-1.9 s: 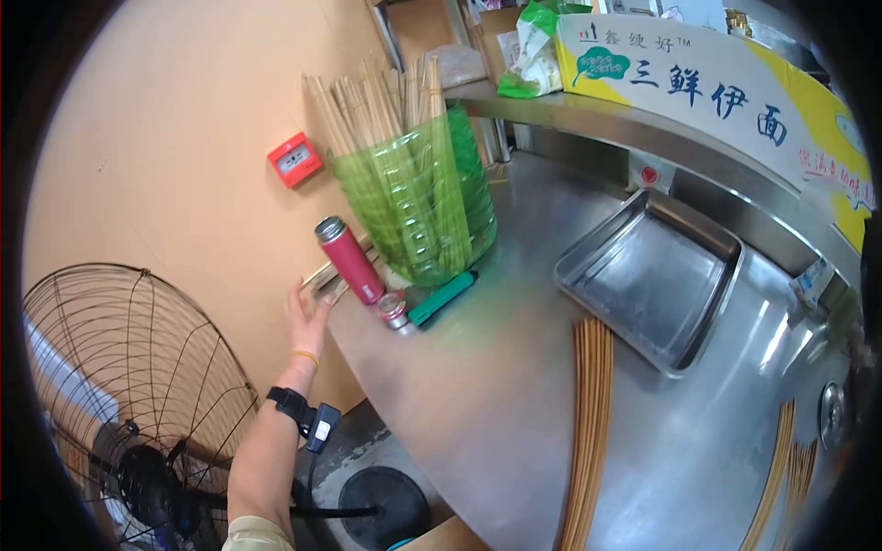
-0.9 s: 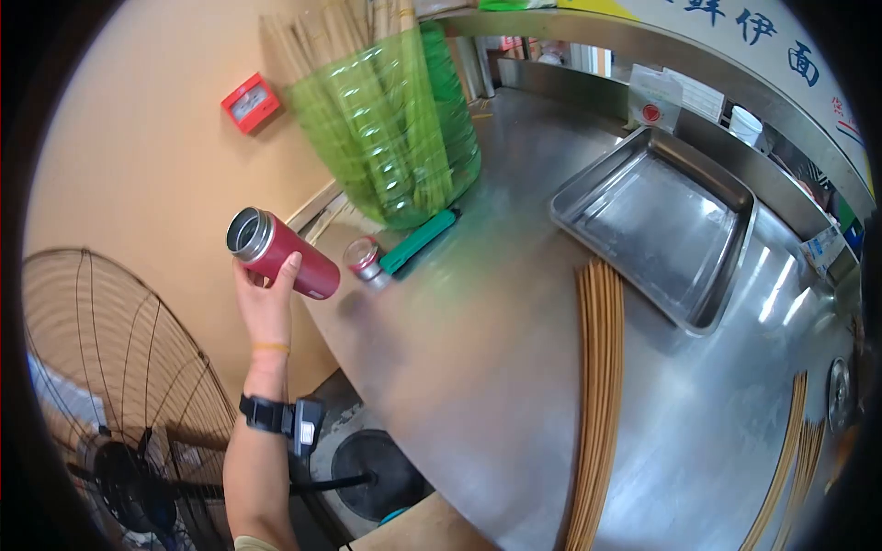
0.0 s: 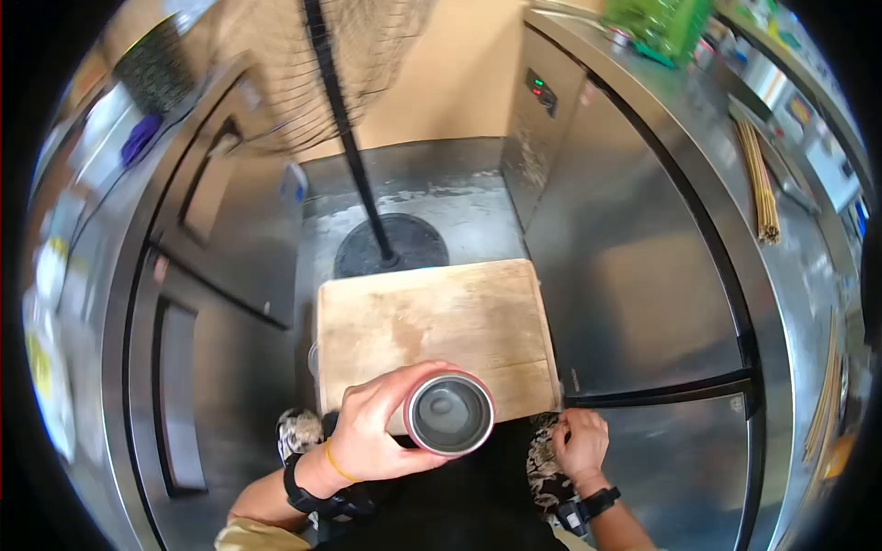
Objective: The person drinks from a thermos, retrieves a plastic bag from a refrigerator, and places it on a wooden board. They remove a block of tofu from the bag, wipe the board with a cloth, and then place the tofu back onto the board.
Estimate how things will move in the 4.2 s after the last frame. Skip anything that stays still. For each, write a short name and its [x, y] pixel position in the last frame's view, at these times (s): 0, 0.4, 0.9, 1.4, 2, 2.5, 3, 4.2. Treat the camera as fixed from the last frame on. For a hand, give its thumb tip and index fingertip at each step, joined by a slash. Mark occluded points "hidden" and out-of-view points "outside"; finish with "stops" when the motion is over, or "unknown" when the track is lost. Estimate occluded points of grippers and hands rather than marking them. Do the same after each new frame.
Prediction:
red thermos: [444, 408] outside hidden hidden hidden hidden hidden outside
left hand: [465, 450]/[452, 367] outside unknown
right hand: [567, 424]/[568, 417] [554, 460]/[557, 458] [540, 458]/[544, 456] [538, 449]/[542, 449] [539, 455]/[545, 445] [561, 462]/[562, 455] [548, 470]/[551, 461] [484, 479]/[485, 454]

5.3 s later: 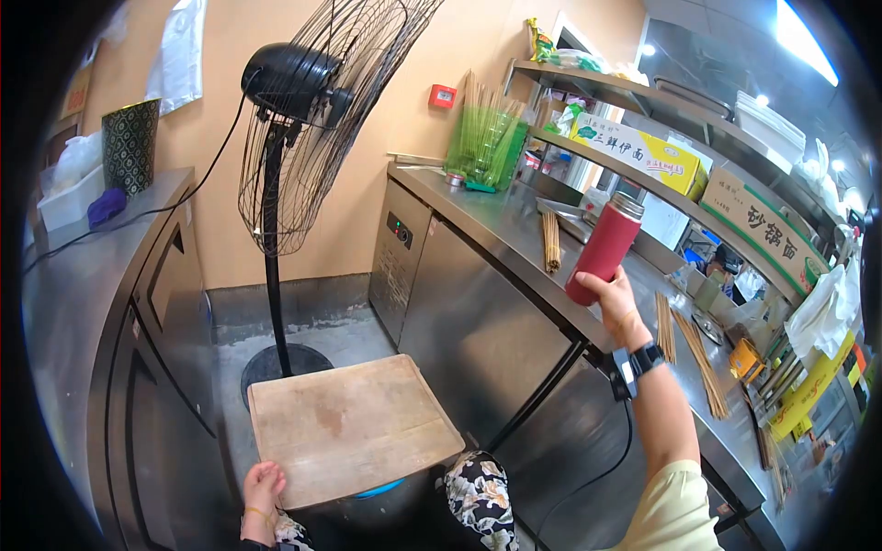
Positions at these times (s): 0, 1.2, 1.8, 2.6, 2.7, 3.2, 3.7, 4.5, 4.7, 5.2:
wooden cutting board: [353, 427] [346, 427] [328, 435] [309, 433] [310, 433] [310, 434] [311, 434] [319, 430] stops
stainless steel refrigerator door: [482, 331] [482, 331] [482, 331] [482, 331] [480, 331] [471, 340] [461, 337] [450, 334] [452, 329] [461, 324]
left hand: [274, 467]/[272, 461] [276, 474]/[264, 471] [264, 492]/[264, 494] [285, 499]/[273, 473] [297, 510]/[287, 480] [287, 509]/[289, 481] [285, 510]/[291, 482] [386, 416]/[386, 383] [485, 368]/[487, 329] [485, 368]/[495, 352]
right hand: [580, 277]/[591, 261] [411, 464]/[414, 471] [380, 462]/[381, 466] [524, 383]/[545, 371] [524, 382]/[541, 371] [473, 423]/[490, 398] [455, 433]/[478, 406] [450, 434]/[468, 404] stops

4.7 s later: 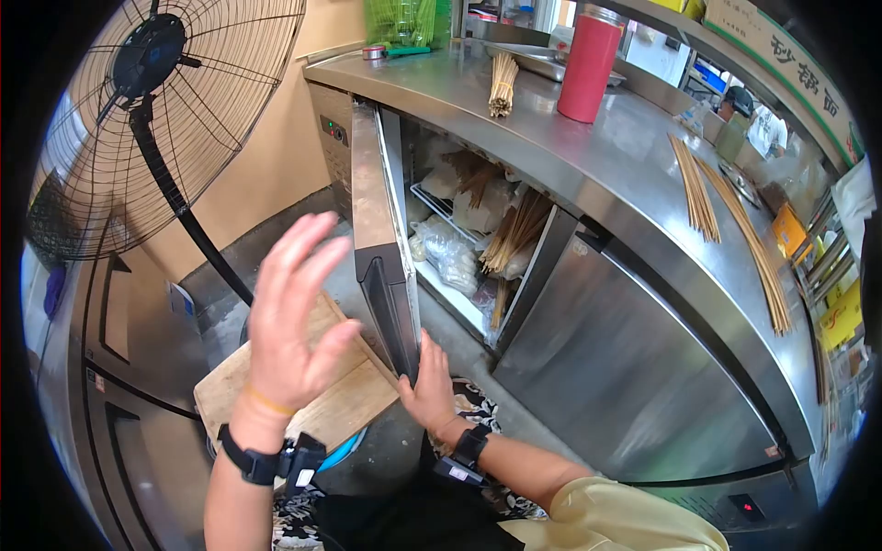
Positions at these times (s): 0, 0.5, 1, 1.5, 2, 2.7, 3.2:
stainless steel refrigerator door: [382, 234] [376, 231] [368, 235] [371, 233] [385, 228] [406, 220] [371, 234]
left hand: [360, 321]/[344, 251] [406, 295]/[409, 269] [408, 292]/[409, 265] unknown
right hand: [407, 376]/[427, 331] [408, 374]/[426, 330] [411, 375]/[428, 330] [409, 375]/[425, 331] [408, 377]/[423, 333] [406, 373]/[410, 341] [425, 379]/[430, 341]

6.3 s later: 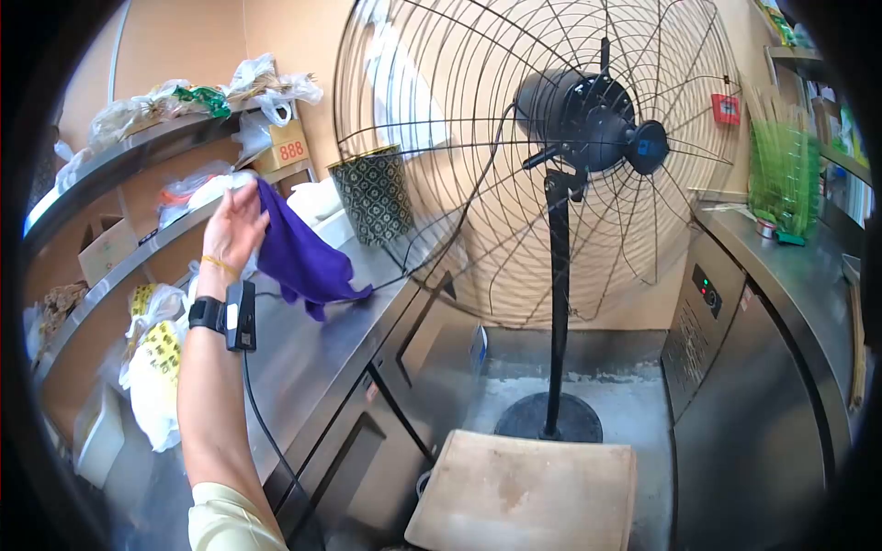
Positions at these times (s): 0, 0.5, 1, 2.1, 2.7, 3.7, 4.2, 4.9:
purple cloth: hidden [459, 496] [552, 514] [549, 501] stops

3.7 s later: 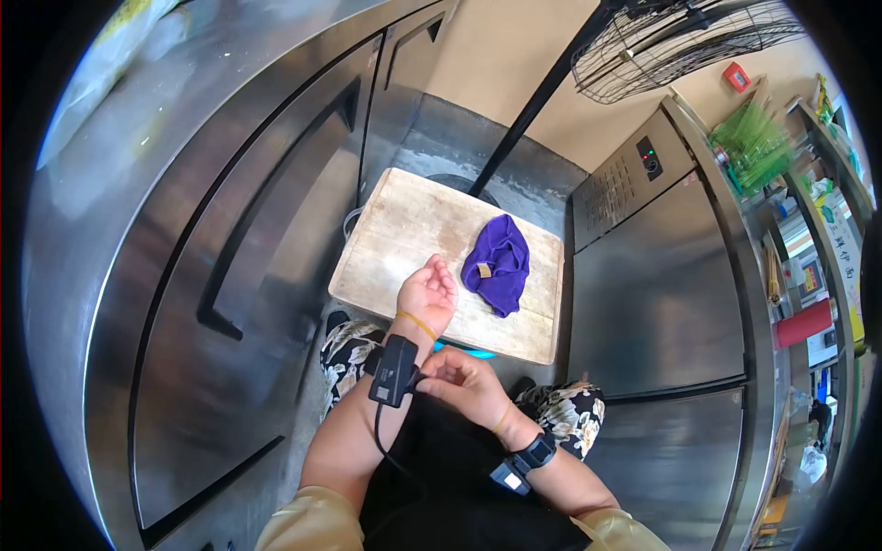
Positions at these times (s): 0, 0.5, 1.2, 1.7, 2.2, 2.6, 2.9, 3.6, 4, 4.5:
purple cloth: [496, 264] [496, 264] [496, 264] [496, 264] [496, 264] [493, 258] [474, 256] [523, 249] [465, 235] [489, 229]
left hand: [433, 267]/[434, 256] [383, 256]/[387, 250] [539, 364]/[550, 342] [523, 359]/[516, 353] [401, 255]/[401, 244] [354, 249]/[347, 253] [358, 253]/[347, 250] [344, 268]/[354, 260] [353, 272]/[354, 262] [342, 250]/[353, 258]
right hand: [425, 379]/[428, 370] [639, 259]/[625, 250] [589, 248]/[574, 236] [490, 255]/[489, 255] [526, 248]/[517, 252] [499, 241]/[511, 238] [455, 264]/[465, 234] [515, 260]/[517, 237] [459, 246]/[452, 234] [457, 217]/[456, 210]

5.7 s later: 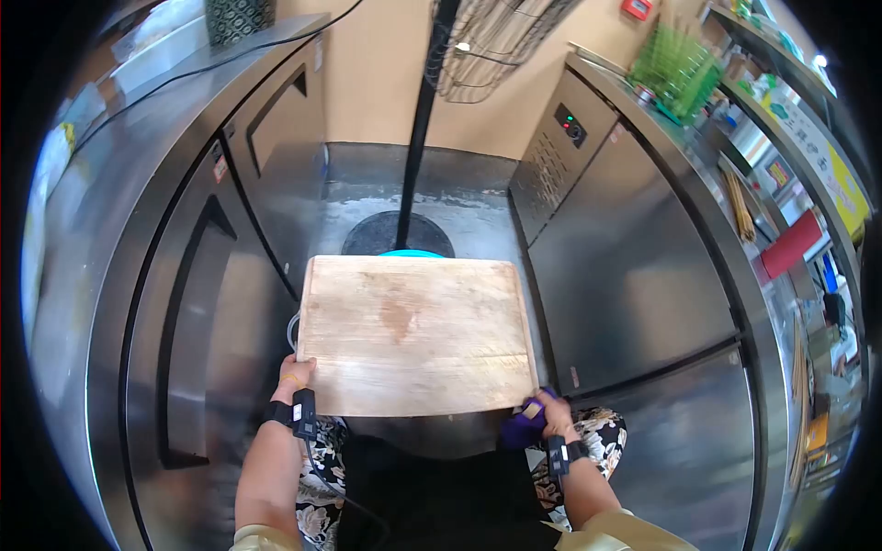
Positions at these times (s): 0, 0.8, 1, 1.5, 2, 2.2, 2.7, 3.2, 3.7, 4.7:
wooden cutting board: [415, 335] [448, 339] [473, 343] [589, 416] [563, 395] [555, 382] [540, 378] [515, 363] [501, 351] [653, 373]
stainless steel refrigerator door: [627, 269] [627, 269] [627, 269] [627, 269] [627, 269] [627, 269] [619, 274] [608, 273] [596, 266] [592, 253]
purple cloth: [525, 424] [459, 441] [474, 443] [686, 178] [731, 179] stops
left hand: [315, 361]/[306, 357] [342, 361]/[326, 354] [341, 357]/[334, 349] [307, 357]/[308, 346] [358, 370]/[360, 371] [363, 374]/[365, 373] [361, 373]/[363, 373] [361, 372]/[363, 371] [388, 416]/[392, 386] [719, 343]/[736, 323]
right hand: [534, 391]/[533, 393] [465, 405]/[447, 415] [470, 419]/[463, 420] [789, 194]/[794, 174] [696, 367]/[720, 346] [697, 359]/[719, 344] [692, 350]/[704, 335] [653, 381]/[681, 347] [613, 389]/[650, 351] [596, 383]/[630, 356]

